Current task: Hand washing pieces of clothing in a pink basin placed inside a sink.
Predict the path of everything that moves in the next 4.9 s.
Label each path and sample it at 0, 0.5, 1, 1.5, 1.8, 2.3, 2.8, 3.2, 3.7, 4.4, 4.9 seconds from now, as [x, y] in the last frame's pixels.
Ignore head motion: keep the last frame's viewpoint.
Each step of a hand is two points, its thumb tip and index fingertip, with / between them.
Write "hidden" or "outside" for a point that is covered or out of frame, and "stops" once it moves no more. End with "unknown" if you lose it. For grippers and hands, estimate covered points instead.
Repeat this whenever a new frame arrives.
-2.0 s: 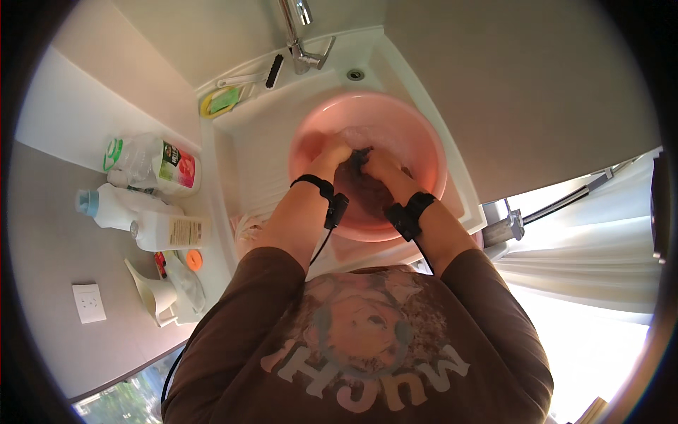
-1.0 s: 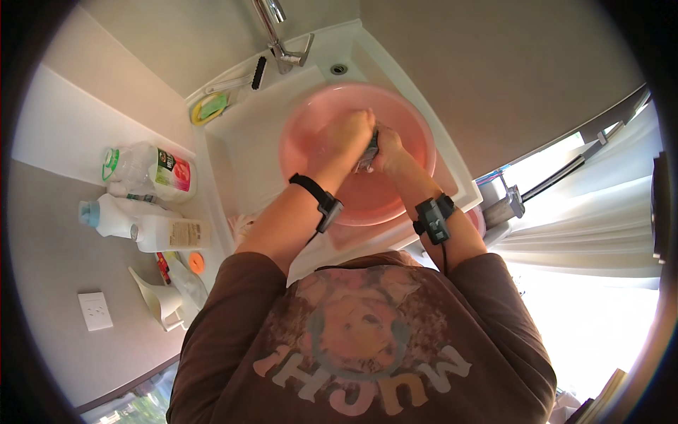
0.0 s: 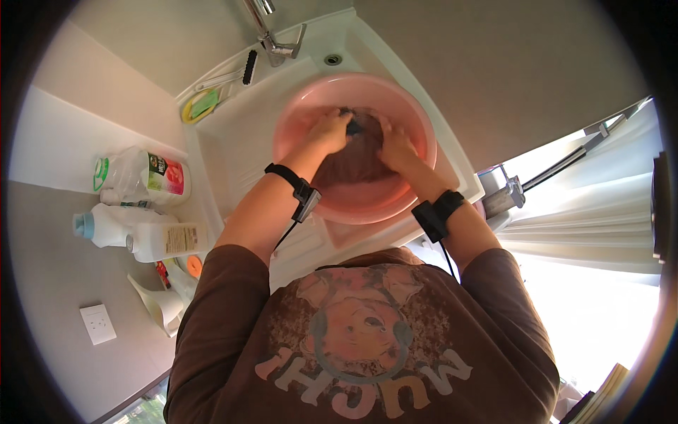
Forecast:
gray-brown underwear: [353, 151] [357, 146] [360, 149] [361, 156] [364, 168] [353, 149] [360, 158] [374, 124] [358, 140] [372, 135] [385, 121]
left hand: [349, 142]/[350, 113] [350, 177]/[362, 129] [353, 173]/[355, 149] [344, 203]/[340, 188] [329, 178]/[338, 164] [330, 126]/[327, 118] [343, 133]/[339, 129] [395, 138]/[387, 139] [349, 111]/[340, 120] [361, 132]/[365, 129] [404, 137]/[392, 141]
right hand: [378, 153]/[385, 119] [367, 184]/[369, 139] [381, 166]/[382, 138] [385, 182]/[379, 177] [402, 171]/[396, 165] [383, 134]/[387, 117] [370, 124]/[375, 128] [393, 110]/[374, 115] [377, 104]/[369, 115] [379, 124]/[376, 121] [396, 116]/[381, 116]

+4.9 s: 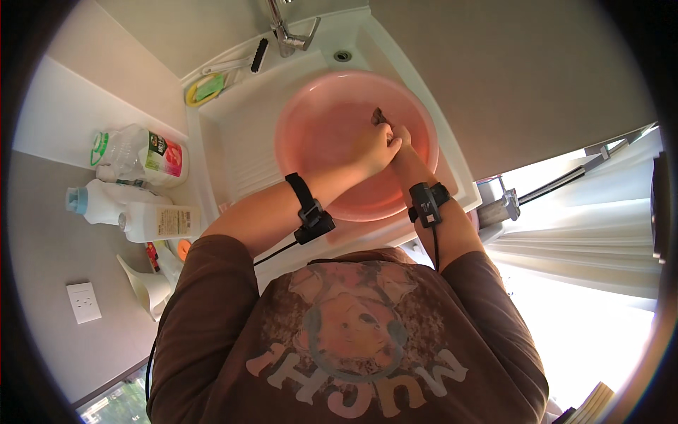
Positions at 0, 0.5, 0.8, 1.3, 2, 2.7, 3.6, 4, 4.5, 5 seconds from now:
pink plastic basin: [357, 146] [357, 146] [357, 146] [357, 146] [357, 146] [357, 146] [356, 142] [354, 141] [330, 131] [331, 124]
gray-brown underwear: [381, 121] [367, 140] [360, 139] [363, 147] [368, 137] [374, 149] [274, 138] [281, 156] [294, 171] [315, 171]
left hand: [399, 137]/[387, 141] [362, 114]/[358, 116] [350, 148]/[350, 134] [361, 133]/[363, 129] [360, 138]/[358, 125] [379, 171]/[374, 168] [285, 152]/[273, 155] [291, 168]/[288, 161] [302, 179]/[302, 170] [322, 178]/[322, 175]
right hand: [393, 116]/[378, 116] [376, 117]/[364, 117] [385, 134]/[387, 118] [372, 122]/[352, 130] [379, 115]/[372, 119] [388, 110]/[389, 123] [428, 155]/[441, 144] [426, 132]/[430, 131] [389, 64]/[393, 60] [326, 20]/[349, 27]

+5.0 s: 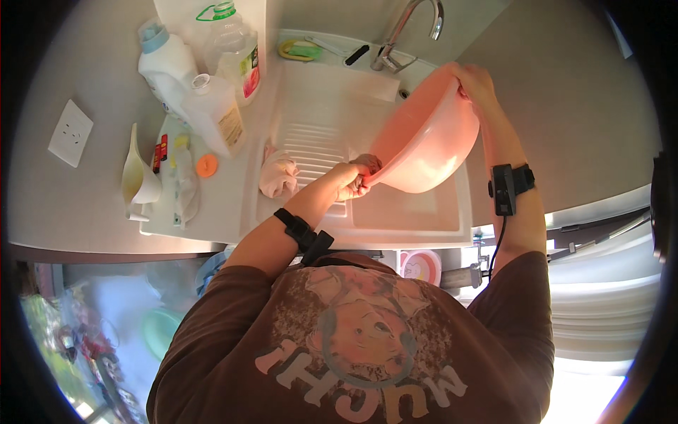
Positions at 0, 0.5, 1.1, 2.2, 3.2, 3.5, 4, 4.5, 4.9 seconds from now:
pink plastic basin: [424, 130] [418, 132] [400, 143] stops
gray-brown underwear: [368, 163] [356, 135] [351, 136] [331, 142] [392, 126] [392, 122] [395, 107] [393, 123] [353, 149]
pale pink underwear: [278, 173] [278, 173] [278, 173] [278, 173] [410, 153] [392, 165] [387, 149] [387, 163] [387, 163]
left hand: [370, 171]/[371, 169] [365, 153]/[363, 150] [352, 149]/[335, 126] [323, 161]/[317, 144] [396, 149]/[390, 130] [401, 144]/[388, 118] [395, 123]/[386, 104] [393, 133]/[386, 113] [351, 125]/[343, 131]
right hand: [452, 68]/[461, 81] [483, 113]/[485, 128] [450, 162]/[451, 167] [422, 90]/[418, 72] [406, 225]/[402, 217] [397, 225]/[393, 224] stops

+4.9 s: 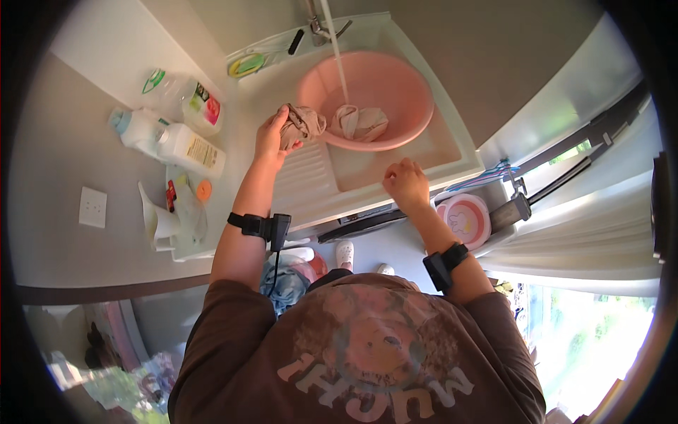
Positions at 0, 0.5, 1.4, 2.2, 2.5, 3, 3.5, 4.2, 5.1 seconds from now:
gray-brown underwear: [302, 125] [316, 161] [244, 153] [268, 170] [271, 169] [266, 166] stops
pale pink underwear: [358, 123] [358, 123] [358, 123] [358, 123] [358, 123] [358, 123] [358, 123] [358, 123] [367, 134]
left hand: [289, 106]/[292, 114] [283, 149]/[288, 149] [201, 132]/[202, 128] [272, 191]/[275, 168] [266, 190]/[276, 171] [270, 190]/[277, 172] [271, 192]/[278, 173] [267, 180]/[274, 165] [308, 139]/[311, 132]
right hand: [389, 180]/[391, 177] [341, 163]/[342, 148] [268, 135]/[275, 131] [408, 168]/[405, 166] [410, 168]/[409, 169] [413, 170]/[412, 171] [417, 165]/[415, 164] [384, 160]/[370, 152] [371, 155]/[351, 133]

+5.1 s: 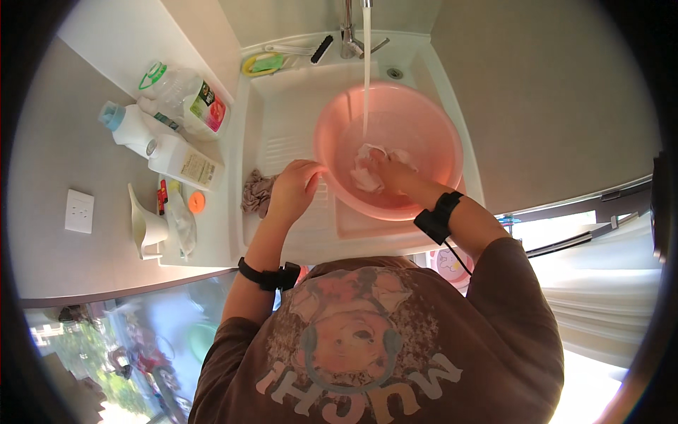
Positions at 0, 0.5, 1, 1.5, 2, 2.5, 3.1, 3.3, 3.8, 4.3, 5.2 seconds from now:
pale pink underwear: [379, 167] [397, 159] [401, 143] [394, 168] [389, 157] [383, 158] [385, 162] [385, 160] [385, 157] [384, 159] [399, 143]
left hand: [317, 174]/[322, 167] [379, 168]/[378, 150] [362, 124]/[368, 116] [364, 170]/[367, 165] [378, 193]/[378, 185] [373, 188]/[370, 180] [372, 188]/[371, 180] [374, 185]/[374, 178] [370, 183]/[370, 179] [380, 186]/[385, 156] [369, 126]/[367, 115]
right hand: [379, 189]/[363, 162] [398, 146]/[394, 140] [437, 117]/[435, 109] [419, 182]/[416, 175] [406, 184]/[390, 160] [397, 179]/[385, 159] [381, 45]/[383, 47] [378, 35]/[382, 40] [370, 23]/[374, 32] [383, 134]/[377, 127] [434, 138]/[434, 126]

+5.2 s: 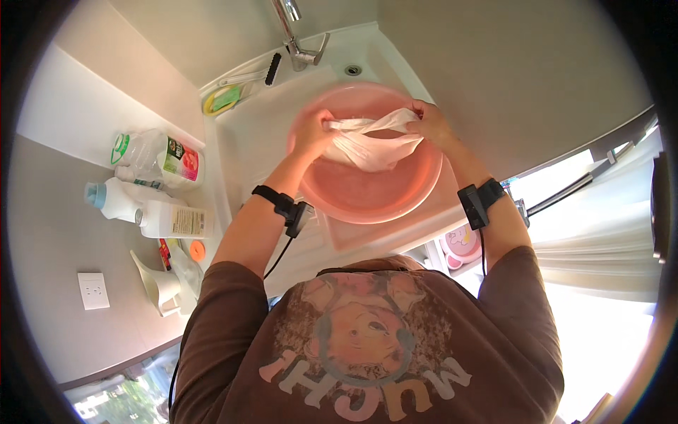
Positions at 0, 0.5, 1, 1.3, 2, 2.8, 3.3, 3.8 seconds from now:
pale pink underwear: [371, 141] [352, 137] [356, 141] [368, 138] [351, 142] [349, 150] [363, 148] [352, 154]
left hand: [337, 133]/[332, 123] [344, 102]/[349, 96] [329, 102]/[333, 102] [332, 102]/[338, 101] [337, 106]/[334, 101] [278, 119]/[292, 125] [292, 147]/[300, 154] [285, 146]/[284, 144]
right hand: [404, 127]/[402, 113] [363, 146]/[360, 131] [382, 122]/[378, 116] [388, 103]/[382, 108] [382, 168]/[388, 154] [410, 154]/[410, 142] [431, 110]/[441, 108] [428, 127]/[420, 116]

